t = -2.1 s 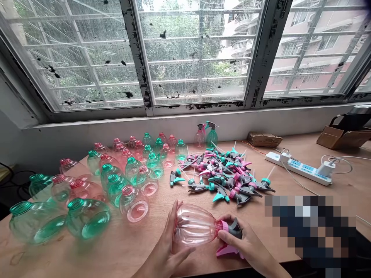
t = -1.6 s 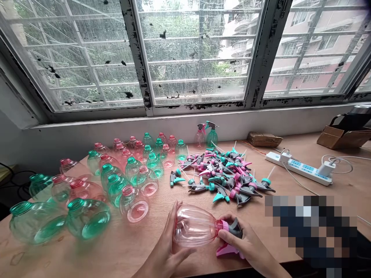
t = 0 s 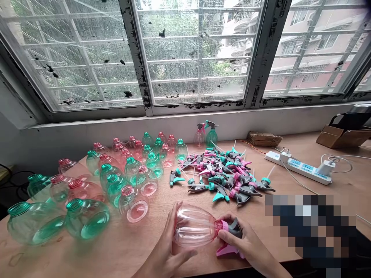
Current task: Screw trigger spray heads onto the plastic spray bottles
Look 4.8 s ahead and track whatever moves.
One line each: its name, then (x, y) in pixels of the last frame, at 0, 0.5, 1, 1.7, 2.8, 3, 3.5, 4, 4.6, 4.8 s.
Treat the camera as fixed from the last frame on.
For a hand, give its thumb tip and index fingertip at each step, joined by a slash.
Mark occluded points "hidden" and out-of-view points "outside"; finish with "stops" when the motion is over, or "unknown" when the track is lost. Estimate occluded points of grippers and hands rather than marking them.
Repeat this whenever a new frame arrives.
pink spray bottle with pink and grey trigger head: (201, 227) (201, 227) (201, 227) (201, 227) (204, 226) (204, 227) (205, 226) (204, 227) (204, 227) (208, 223)
left hand: (192, 246)/(177, 203) (192, 250)/(177, 204) (192, 249)/(176, 203) (190, 248)/(177, 203) (187, 245)/(180, 208) (180, 235)/(181, 213) (180, 234)/(182, 223) (182, 232)/(182, 209) (181, 234)/(183, 214) (186, 235)/(185, 212)
right hand: (218, 230)/(219, 227) (218, 230)/(219, 228) (218, 229)/(219, 227) (218, 231)/(219, 228) (222, 229)/(224, 237) (224, 229)/(223, 239) (224, 227)/(224, 244) (220, 247)/(222, 238) (220, 243)/(222, 236) (225, 231)/(224, 231)

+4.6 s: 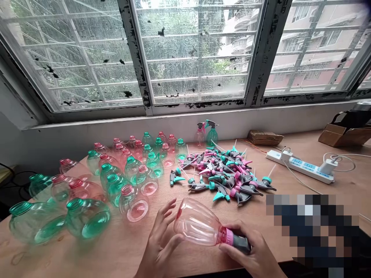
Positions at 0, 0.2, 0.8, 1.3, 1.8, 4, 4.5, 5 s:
pink spray bottle with pink and grey trigger head: (204, 226) (208, 222) (206, 222) (199, 240) (198, 241) (217, 137) (214, 135) (214, 135)
left hand: (181, 234)/(183, 213) (186, 234)/(186, 212) (188, 237)/(185, 209) (187, 257)/(182, 213) (190, 273)/(179, 217) (192, 248)/(194, 220) stops
right hand: (220, 243)/(222, 235) (226, 230)/(225, 230) (224, 242)/(224, 228) (220, 262)/(218, 241) (219, 259)/(218, 244) (226, 132)/(228, 130) (223, 133)/(225, 131) unknown

